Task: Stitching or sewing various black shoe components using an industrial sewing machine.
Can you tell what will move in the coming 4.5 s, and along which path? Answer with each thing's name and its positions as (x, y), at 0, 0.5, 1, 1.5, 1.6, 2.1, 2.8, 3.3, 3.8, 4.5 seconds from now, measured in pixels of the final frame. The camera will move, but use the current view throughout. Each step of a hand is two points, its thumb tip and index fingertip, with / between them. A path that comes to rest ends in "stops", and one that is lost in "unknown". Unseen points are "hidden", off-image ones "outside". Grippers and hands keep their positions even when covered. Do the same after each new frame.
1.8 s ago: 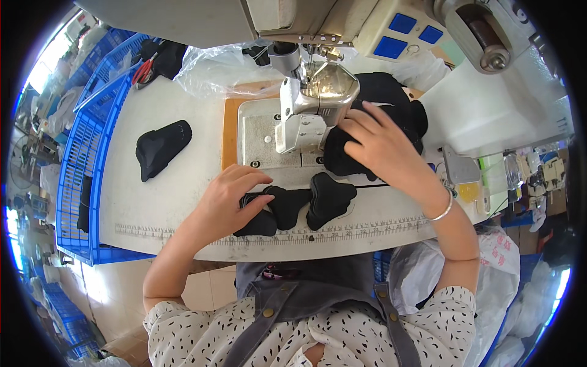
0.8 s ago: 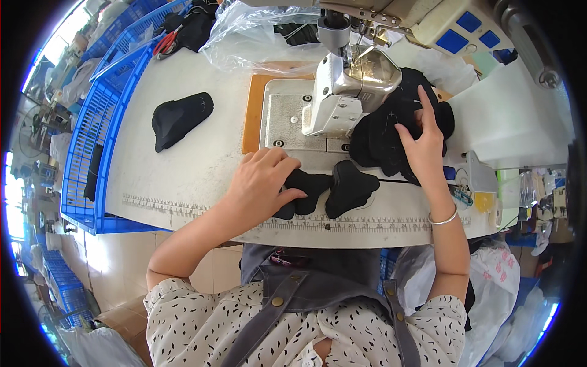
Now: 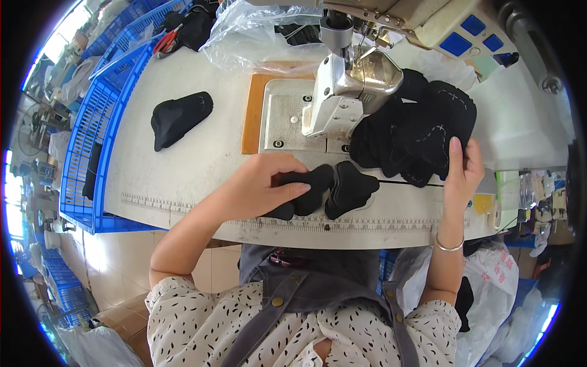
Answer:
black mesh shoe tongue panel: (436, 131) (374, 154) (345, 165) (338, 157) (340, 159) (337, 161) (332, 161) (314, 148) (316, 144) (317, 143)
small black three-lobed patch: (309, 184) (351, 199) (363, 189) (346, 207) (347, 209) (348, 209) (346, 210) (323, 190) (322, 185) (327, 195)
left hand: (304, 189)/(303, 175) (343, 192)/(324, 188) (340, 199)/(321, 138) (311, 179)/(331, 173) (315, 179)/(332, 173) (337, 200)/(339, 190) (334, 193)/(337, 187) (304, 154)/(318, 135) (306, 145)/(318, 126) (308, 155)/(319, 139)
right hand: (454, 139)/(454, 133) (394, 184)/(404, 153) (372, 204)/(388, 208) (362, 217)/(379, 217) (363, 218)/(378, 217) (360, 221)/(373, 217) (356, 221)/(370, 217) (372, 201)/(384, 204) (371, 198)/(386, 199) (369, 207)/(366, 177)

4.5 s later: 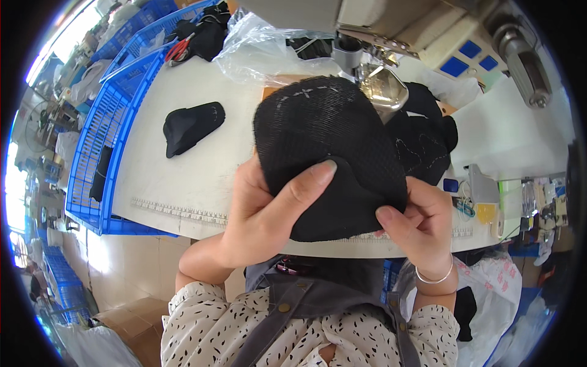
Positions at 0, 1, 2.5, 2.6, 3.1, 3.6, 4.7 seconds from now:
black mesh shoe tongue panel: (328, 156) (343, 105) (347, 100) (346, 99) (347, 100) (352, 100) (350, 89)
small black three-lobed patch: (338, 204) (343, 112) (348, 113) (349, 114) (350, 110) (354, 110) (343, 90)
left hand: (322, 167)/(331, 152) (330, 67)/(335, 70) (339, 102)/(331, 97) (341, 105)/(336, 102) (345, 106)/(334, 102) (338, 97)/(331, 95) (327, 67)/(323, 67)
right hand: (375, 216)/(373, 189) (384, 121)/(380, 140) (381, 119)/(378, 139) (382, 119)/(377, 138) (382, 126)/(389, 135) (394, 138)/(387, 114) (376, 116)/(371, 94)

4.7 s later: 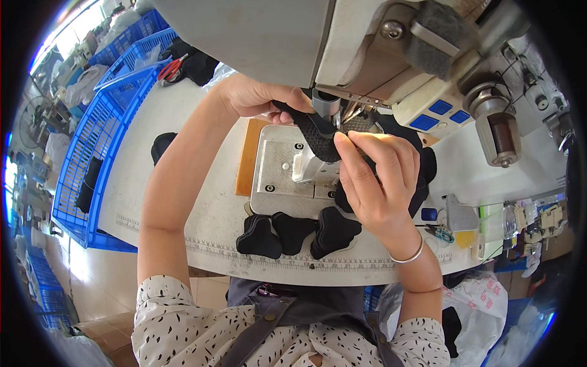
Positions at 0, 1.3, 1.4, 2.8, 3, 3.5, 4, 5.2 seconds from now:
black mesh shoe tongue panel: (328, 130) (309, 124) (309, 123) (293, 137) (294, 138) (293, 146) (289, 148) (295, 127)
small black three-lobed patch: (321, 131) (311, 127) (311, 127) (302, 134) (303, 134) (305, 146) (307, 148) (314, 128)
left hand: (307, 108)/(305, 107) (300, 123)/(298, 123) (300, 124)/(298, 126) (314, 146)/(319, 125) (319, 151)/(321, 131) (320, 162)/(321, 151) (310, 170)/(310, 162) (319, 140)/(317, 156)
right hand: (351, 157)/(347, 137) (360, 161)/(349, 137) (361, 161)/(350, 137) (367, 164)/(361, 138) (368, 161)/(362, 139) (353, 175)/(351, 164) (345, 189)/(340, 181) (360, 169)/(358, 158)

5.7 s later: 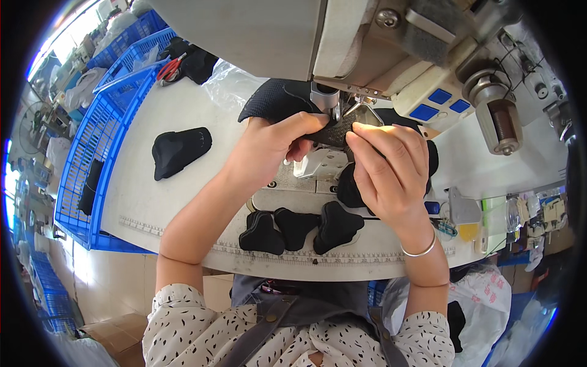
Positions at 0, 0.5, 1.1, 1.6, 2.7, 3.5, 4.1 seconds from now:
black mesh shoe tongue panel: (295, 110) (291, 110) (276, 125) (278, 133) (304, 156) (334, 158) (329, 161)
small black three-lobed patch: (307, 106) (304, 104) (296, 106) (296, 112) (294, 127) (312, 141) (307, 142)
left hand: (313, 122)/(324, 129) (310, 123)/(322, 132) (323, 132)/(326, 125) (262, 93)/(287, 97) (306, 147)/(311, 125) (344, 163)/(342, 149) (340, 160)/(337, 154)
right hand: (361, 153)/(358, 136) (369, 150)/(362, 132) (370, 151)/(364, 126) (366, 149)/(365, 119) (370, 156)/(361, 136) (374, 160)/(369, 138) (380, 163)/(368, 155)

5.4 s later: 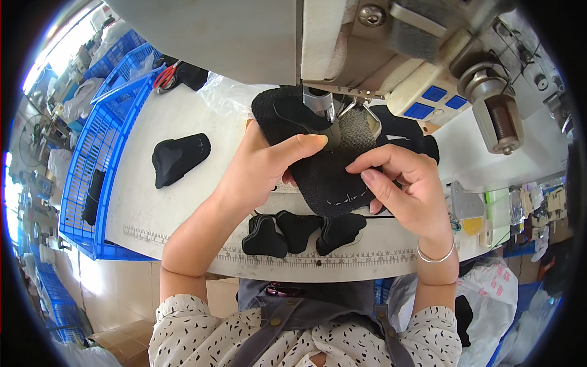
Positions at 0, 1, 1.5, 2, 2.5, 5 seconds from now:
black mesh shoe tongue panel: (323, 149) (325, 136) (317, 131) (326, 132) (318, 137) (318, 139)
small black three-lobed patch: (305, 117) (295, 103) (285, 109) (293, 111) (292, 117) (318, 139)
left hand: (319, 135)/(317, 131) (313, 119)/(316, 121) (320, 126)/(318, 126) (277, 111)/(290, 121) (288, 135)/(300, 132) unknown
right hand: (367, 172)/(356, 171) (375, 143)/(363, 140) (382, 120)/(374, 115) (389, 123)/(390, 113) (370, 155)/(364, 135) (382, 157)/(365, 129)

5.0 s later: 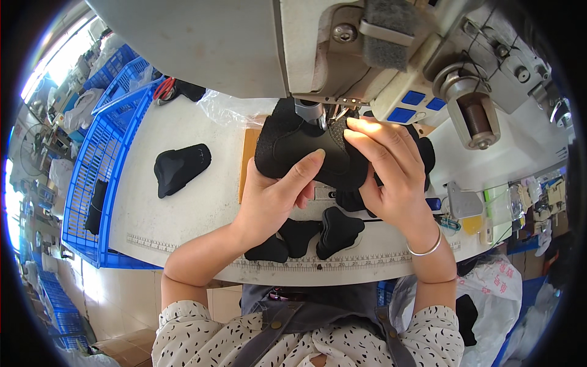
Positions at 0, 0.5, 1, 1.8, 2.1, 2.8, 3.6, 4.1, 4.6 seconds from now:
black mesh shoe tongue panel: (310, 147) (308, 144) (308, 142) (188, 164) (181, 169) stops
small black three-lobed patch: (310, 147) (308, 141) (311, 140) (189, 166) (171, 171) stops
black mesh shoe tongue panel: hidden hidden hidden (375, 178) (382, 175) (378, 196) (301, 187) (303, 200) (317, 201)
small black three-lobed patch: (268, 248) (268, 248) (268, 248) (268, 248) (272, 246) (314, 257) (284, 250) (287, 248) (303, 258)
right hand: (376, 161)/(357, 135) (375, 162)/(355, 135) (362, 161)/(353, 135) (384, 182)/(397, 162) (407, 171)/(413, 164) (409, 199)/(408, 181) (331, 249)/(340, 235) (340, 236)/(347, 232) (367, 226)/(368, 221)

